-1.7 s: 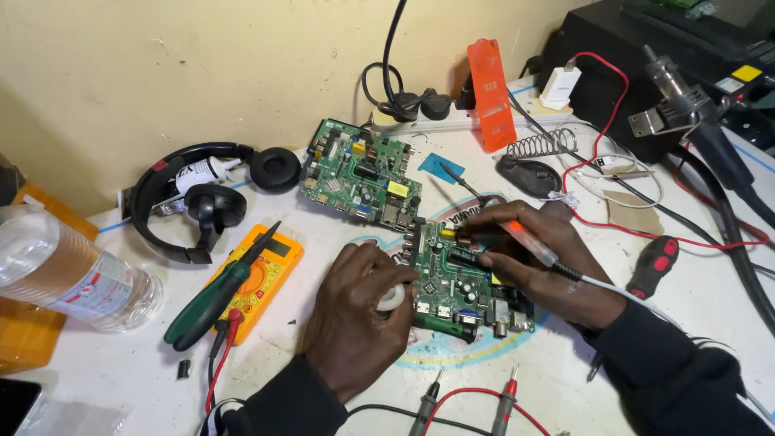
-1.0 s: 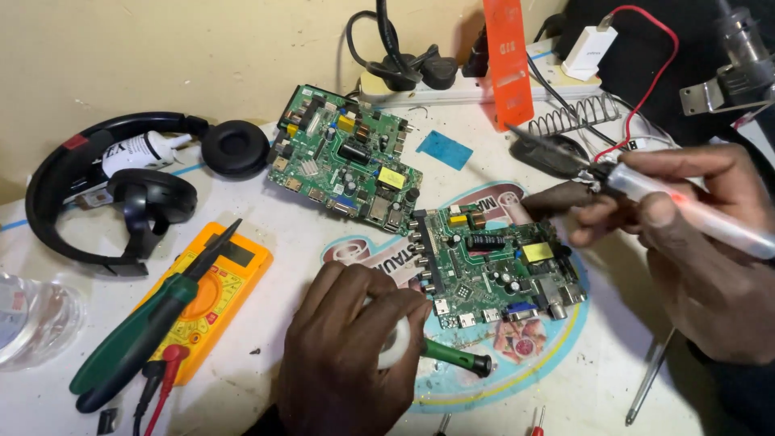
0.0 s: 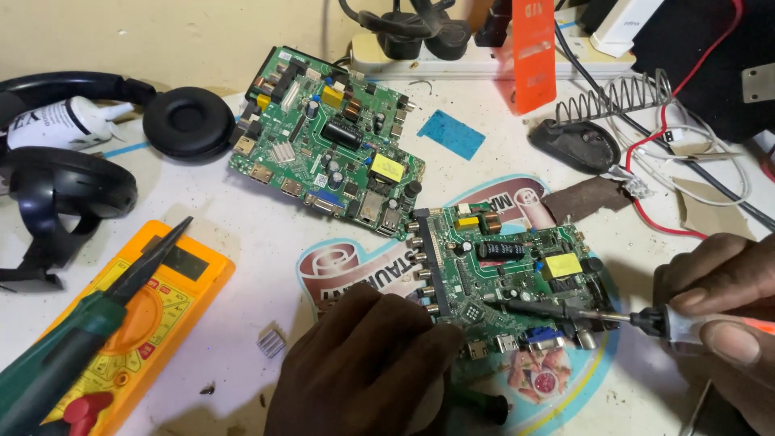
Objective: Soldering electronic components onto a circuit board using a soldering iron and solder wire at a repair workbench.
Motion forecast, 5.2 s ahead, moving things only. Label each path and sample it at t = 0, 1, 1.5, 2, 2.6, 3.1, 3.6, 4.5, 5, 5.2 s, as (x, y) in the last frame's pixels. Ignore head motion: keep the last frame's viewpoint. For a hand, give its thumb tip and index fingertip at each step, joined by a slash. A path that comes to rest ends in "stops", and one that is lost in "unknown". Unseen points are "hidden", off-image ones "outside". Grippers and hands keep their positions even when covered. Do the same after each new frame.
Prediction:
soldering iron with translucent handle: (672, 325) (654, 331) (647, 331) (649, 331) (646, 331) (643, 328) (642, 330) (635, 325) (641, 329) (644, 327)
left hand: (441, 340)/(460, 334) (425, 343)/(438, 356) (430, 333)/(437, 356) (421, 340)/(440, 347) (432, 334)/(443, 344) (427, 327)/(437, 350) (429, 331)/(439, 353) (430, 330)/(439, 349) (432, 336)/(439, 355) (425, 332)/(438, 354)
right hand: (710, 325)/(685, 298) (692, 338)/(666, 309) (685, 338)/(666, 308) (683, 333)/(664, 308) (683, 337)/(659, 310) (678, 335)/(657, 307) (677, 339)/(656, 310) (666, 335)/(650, 307) (676, 335)/(655, 306) (680, 333)/(657, 302)

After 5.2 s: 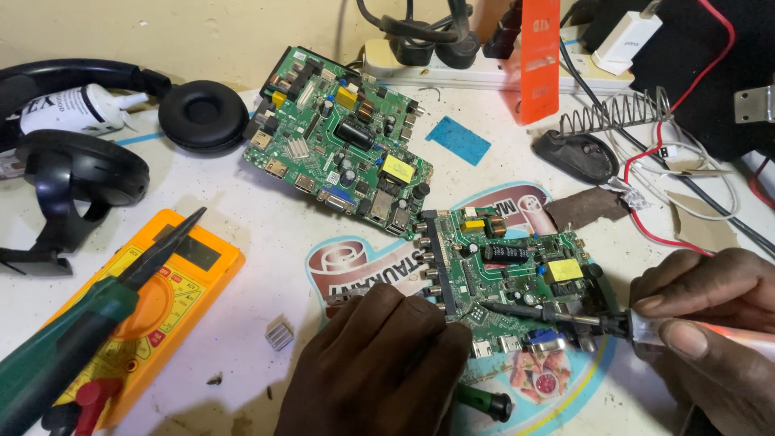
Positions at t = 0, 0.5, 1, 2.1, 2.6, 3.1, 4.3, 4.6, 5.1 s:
soldering iron with translucent handle: (644, 328) (638, 325) (636, 325) (640, 326) (645, 325) (642, 329) (700, 344) (651, 340) (641, 340)
green circuit board: (510, 279) (510, 279) (511, 278) (511, 277) (511, 278) (512, 278) (532, 286) (523, 285) (521, 286)
left hand: (440, 324)/(451, 346) (448, 328)/(452, 344) (443, 325)/(450, 348) (444, 329)/(454, 343) (445, 327)/(455, 341) (450, 333)/(461, 335) (463, 359)/(468, 335) (469, 368)/(463, 329) (452, 346)/(461, 327)
right hand: (680, 334)/(657, 305) (672, 332)/(652, 306) (669, 330)/(651, 307) (676, 328)/(652, 306) (681, 328)/(657, 306) (678, 334)/(654, 307) (747, 350)/(714, 325) (689, 347)/(663, 322) (674, 343)/(654, 322)

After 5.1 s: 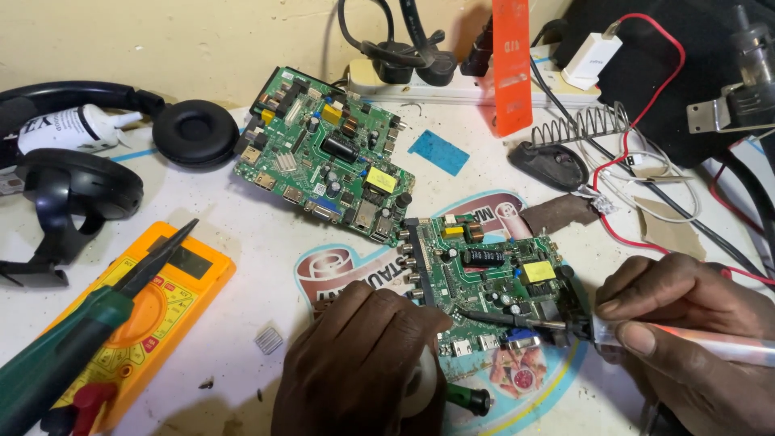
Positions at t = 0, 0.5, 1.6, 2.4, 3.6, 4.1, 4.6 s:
soldering iron with translucent handle: (605, 332) (665, 263) (620, 336) (614, 336) (608, 335) (614, 336) (614, 336)
left hand: (429, 338)/(439, 323) (425, 326)/(448, 325) (417, 330)/(447, 322) (422, 326)/(449, 319) (421, 325)/(448, 324) (419, 328)/(452, 318) (410, 328)/(448, 317)
right hand: (633, 332)/(617, 314) (674, 255)/(690, 261) (652, 337)/(636, 322) (643, 337)/(631, 322) (638, 342)/(627, 319) (646, 341)/(632, 319) (645, 340)/(631, 321)

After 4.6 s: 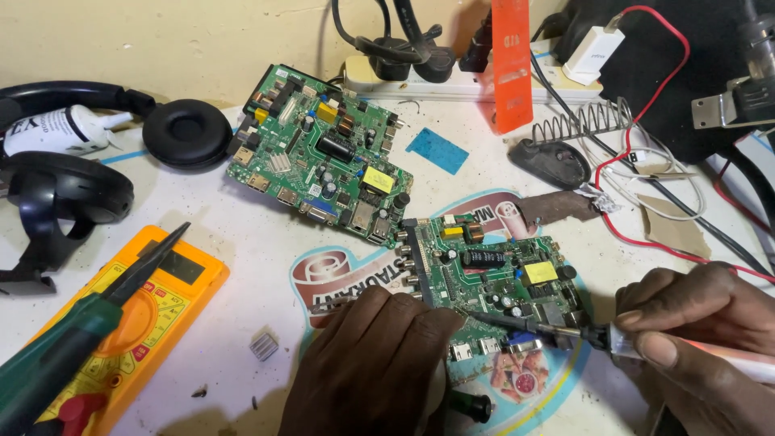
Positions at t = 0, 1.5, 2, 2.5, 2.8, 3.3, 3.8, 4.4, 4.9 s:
soldering iron with translucent handle: (620, 340) hidden (606, 311) (619, 274) (626, 215) (607, 289) (614, 260) (696, 261) (665, 291)
green circuit board: (490, 283) (498, 295) (507, 299) (487, 318) (488, 285) (504, 255) (500, 273) (487, 253) (484, 242)
white solder wire spool: (435, 390) (435, 393) (440, 415) outside outside (469, 389) (455, 370) (464, 310) (468, 315)
left hand: (409, 335)/(448, 323) (423, 338)/(452, 335) (436, 364)/(473, 351) outside (468, 415)/(506, 388) (526, 361)/(535, 334) (489, 348)/(499, 346) (470, 311)/(487, 291) (462, 310)/(479, 300)

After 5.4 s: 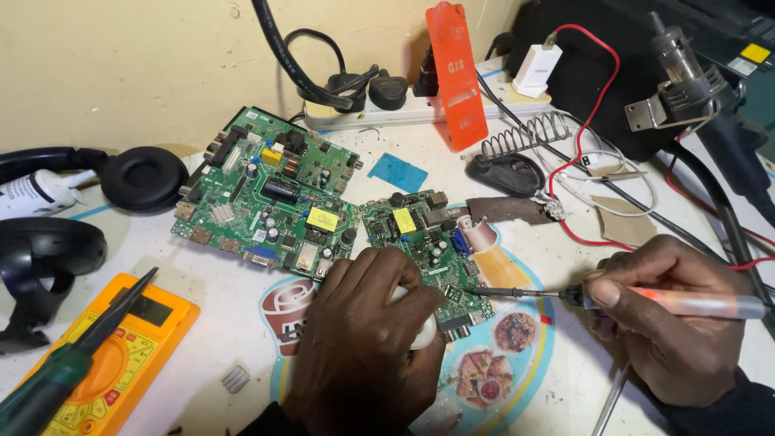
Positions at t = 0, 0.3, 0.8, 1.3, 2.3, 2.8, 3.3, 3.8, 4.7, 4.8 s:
right hand: (599, 284)/(609, 289) (597, 290)/(606, 290) (592, 291)/(601, 287) (592, 294)/(599, 291) (588, 295)/(594, 287) (589, 296)/(604, 295) (588, 294)/(592, 287) stops

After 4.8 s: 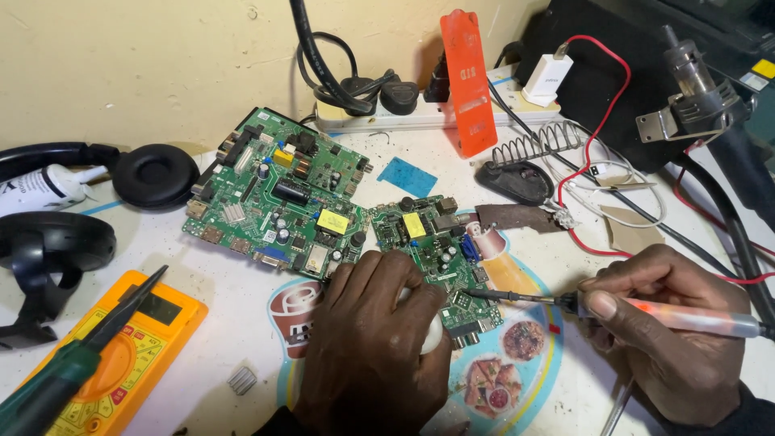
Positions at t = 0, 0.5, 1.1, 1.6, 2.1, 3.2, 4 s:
soldering iron with translucent handle: (599, 306) (658, 273) (585, 283) (623, 251) (675, 228) (584, 294) (571, 296)
green circuit board: (436, 263) (439, 265) (437, 277) (486, 310) (393, 241) (359, 233) (359, 233)
white solder wire spool: (430, 332) (410, 322) (358, 342) (313, 359) hidden hidden hidden
left hand: (423, 330)/(430, 313) (402, 310)/(426, 288) (445, 382)/(419, 353) (540, 433)/(484, 384) (390, 323)/(337, 269) (359, 312)/(346, 262) (357, 314)/(345, 258)
right hand: (595, 298)/(600, 293) (666, 260)/(666, 263) (546, 287)/(528, 253) (546, 280)/(564, 209) (682, 241)/(625, 179) (606, 306)/(578, 273) (585, 310)/(568, 276)

